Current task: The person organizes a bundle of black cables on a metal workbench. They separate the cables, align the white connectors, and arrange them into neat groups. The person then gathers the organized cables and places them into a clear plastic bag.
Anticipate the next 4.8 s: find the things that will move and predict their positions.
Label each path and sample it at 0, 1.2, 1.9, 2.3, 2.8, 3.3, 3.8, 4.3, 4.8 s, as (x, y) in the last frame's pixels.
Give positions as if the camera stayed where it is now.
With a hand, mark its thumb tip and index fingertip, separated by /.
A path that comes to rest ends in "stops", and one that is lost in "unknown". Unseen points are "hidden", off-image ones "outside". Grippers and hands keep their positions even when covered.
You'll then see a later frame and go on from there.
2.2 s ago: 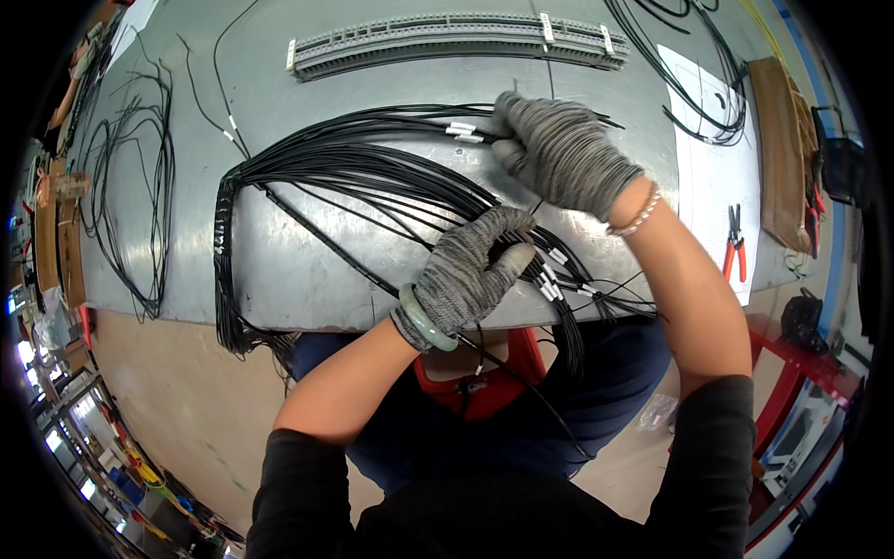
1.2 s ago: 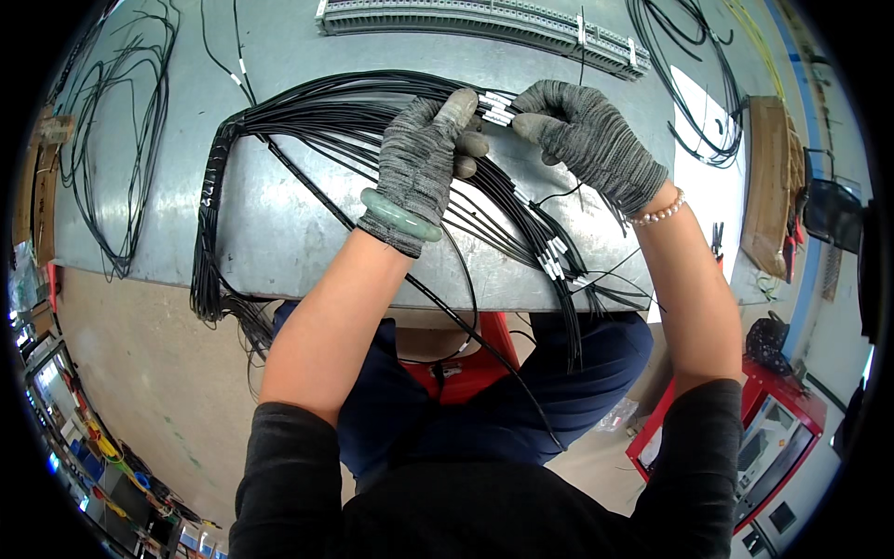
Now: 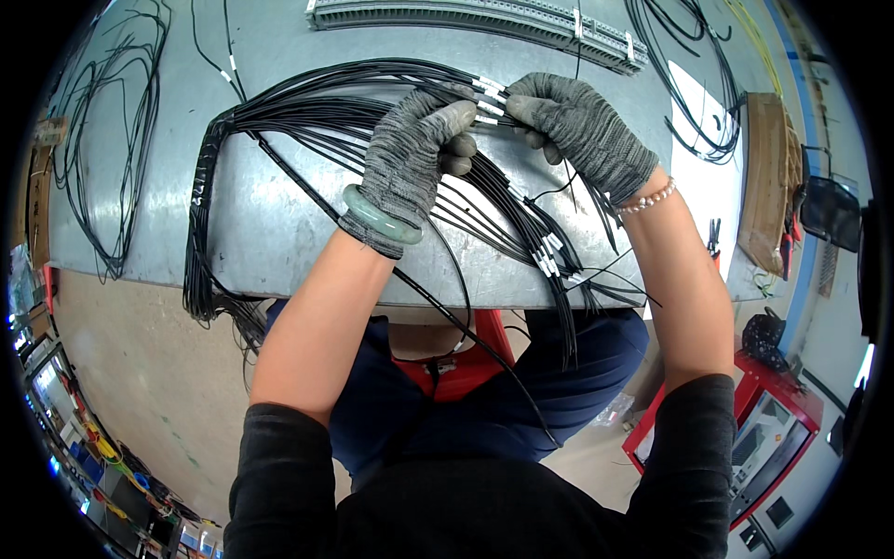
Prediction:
left hand: (467, 106)/(468, 108) (468, 95)/(464, 123) (467, 98)/(467, 128) (472, 95)/(467, 121) (475, 99)/(469, 130) (472, 99)/(472, 127) (471, 93)/(467, 117) (467, 91)/(469, 103) (463, 93)/(470, 93)
right hand: (509, 103)/(508, 112) (510, 104)/(505, 114) (508, 104)/(509, 116) (503, 113)/(505, 122) (506, 115)/(506, 122) (502, 108)/(501, 121) (503, 110)/(497, 118) (530, 100)/(535, 93) (579, 117)/(584, 83)

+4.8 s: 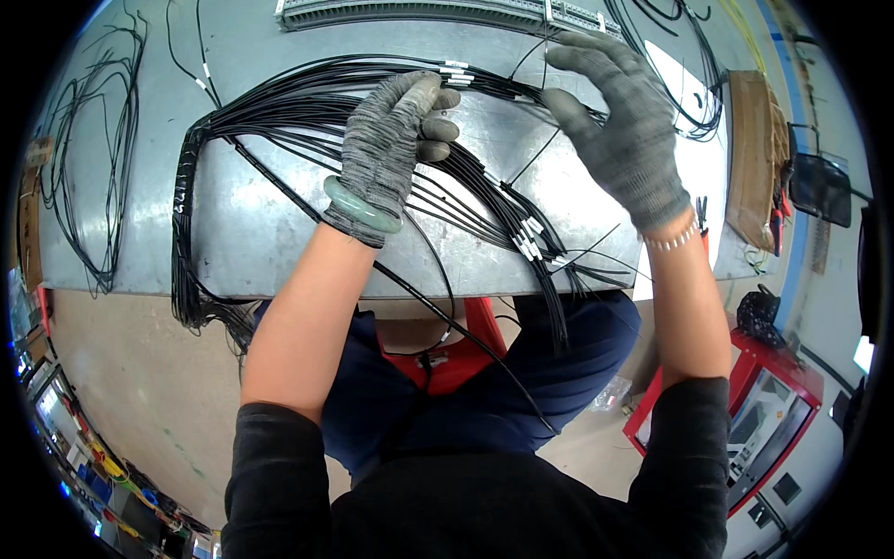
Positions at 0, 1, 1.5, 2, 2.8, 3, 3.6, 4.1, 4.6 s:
black cable bundle with white labels: (335, 109) (354, 117) (351, 118) (352, 118) (355, 121) stops
left hand: (431, 82)/(440, 82) (489, 128)/(496, 137) (489, 127)/(491, 135) (490, 129)/(487, 138) (500, 136)/(494, 153) (495, 135)/(488, 155) (497, 135)/(491, 144) (497, 128)/(493, 149) (494, 127)/(496, 152)
right hand: (550, 97)/(554, 63) (561, 167)/(557, 177) (524, 170)/(532, 154) (535, 145)/(525, 155) (529, 152)/(522, 152) (527, 146)/(520, 150) (527, 161)/(520, 156) (525, 158)/(520, 148) (525, 160)/(528, 142)

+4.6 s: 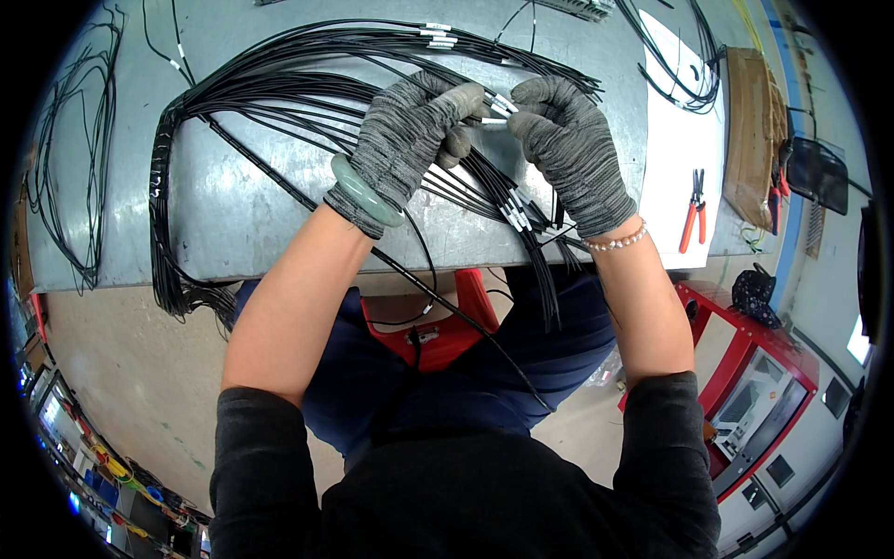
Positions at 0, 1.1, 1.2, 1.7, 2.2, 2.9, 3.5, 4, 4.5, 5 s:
black cable bundle with white labels: (332, 89) (356, 90) (360, 88) (379, 97) (379, 94) (387, 98) (388, 93) (379, 86) (386, 80) (409, 77)
left hand: (477, 87)/(481, 114) (467, 90)/(467, 91) (471, 91)/(471, 96) (502, 181)/(502, 158) (487, 176)/(507, 165) (485, 192)/(502, 176) (504, 182)/(520, 163) (513, 171)/(528, 148) (529, 156)/(546, 124) (532, 103)/(541, 116)
right hand: (512, 122)/(515, 104) (529, 205)/(537, 194) (535, 212)/(546, 204) (535, 200)/(540, 183) (542, 190)/(537, 179) (567, 119)/(576, 108) (572, 208)/(575, 186) (607, 146)/(616, 110) (570, 210)/(574, 193) (612, 187)/(616, 159)

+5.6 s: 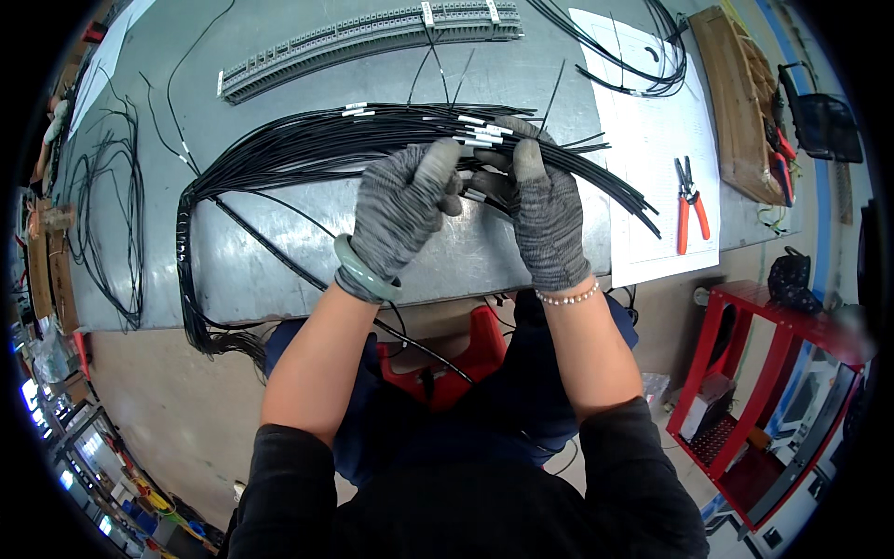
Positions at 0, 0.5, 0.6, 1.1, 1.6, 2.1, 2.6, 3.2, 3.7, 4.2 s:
black cable bundle with white labels: (349, 140) (340, 157) (345, 157) (350, 151) (343, 145) stops
left hand: (454, 144)/(454, 168) (465, 155)/(452, 135) (468, 164)/(450, 144) (464, 146)/(455, 130) (459, 129)/(455, 123) (465, 130)/(464, 116) (473, 143)/(468, 117) (478, 126)/(481, 97) (482, 122)/(481, 104) (477, 126)/(475, 111)
right hand: (525, 141)/(499, 125) (530, 119)/(500, 125) (519, 115)/(497, 128) (508, 129)/(496, 139) (510, 133)/(503, 127) (515, 129)/(499, 127) (510, 130)/(499, 132) (512, 129)/(498, 140) (514, 130)/(497, 142) (518, 134)/(499, 129)

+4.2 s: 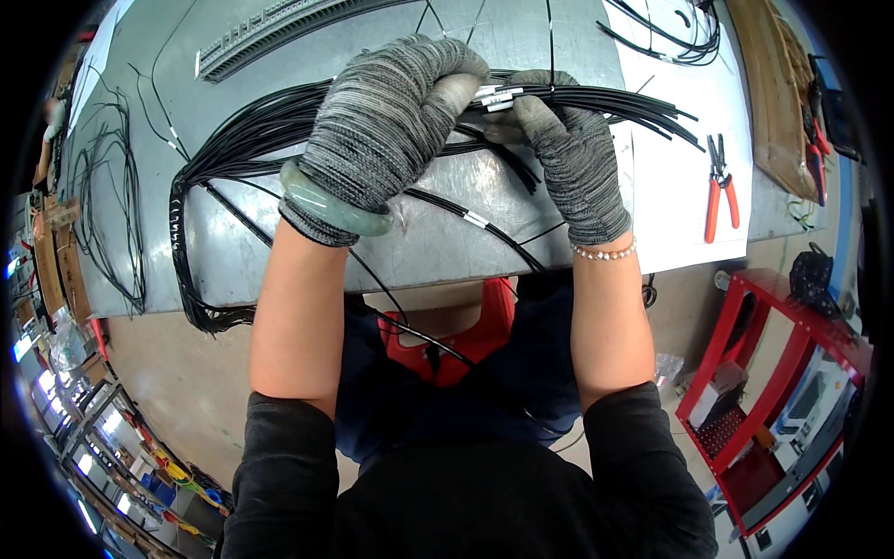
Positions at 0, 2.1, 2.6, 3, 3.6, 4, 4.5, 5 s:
left hand: (474, 89)/(472, 72) (444, 105)/(424, 94) (449, 88)/(451, 79) (465, 112)/(458, 87) (471, 105)/(459, 83) (466, 96)/(455, 78) (480, 107)/(471, 83) (489, 117)/(473, 90)
right hand: (525, 97)/(504, 92) (536, 75)/(503, 97) (537, 77)/(509, 91) (514, 97)/(503, 104) (518, 94)/(504, 106) (519, 92)/(504, 116) (522, 82)/(507, 105) (522, 73)/(509, 105)

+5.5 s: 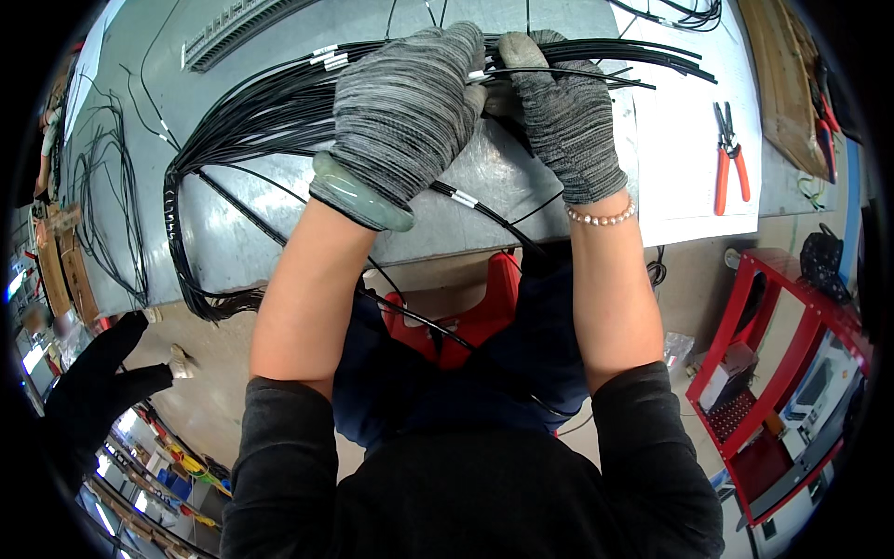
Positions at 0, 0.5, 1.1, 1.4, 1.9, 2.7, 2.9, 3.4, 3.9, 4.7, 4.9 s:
black cable bundle with white labels: (316, 106) (315, 97) (307, 94) (302, 99) (291, 103) (299, 103) (300, 101) (298, 101) (288, 101) (279, 105) (305, 95)
left hand: (483, 88)/(466, 51) (477, 74)/(462, 52) (458, 60)/(452, 38) (447, 76)/(445, 56) (434, 78)/(446, 48) (449, 76)/(448, 50) (447, 68)/(448, 42) (445, 63)/(434, 40) (427, 79)/(418, 56) (428, 67)/(420, 65) (350, 35)/(361, 51)
right hand: (494, 57)/(495, 59) (505, 48)/(502, 61) (506, 51)/(498, 49) (499, 45)/(489, 56) (498, 52)/(493, 52) (489, 60)/(489, 55) (494, 52)/(487, 57) (500, 56)/(493, 79) (508, 43)/(495, 68) (515, 38)/(497, 68) (511, 35)/(496, 70)

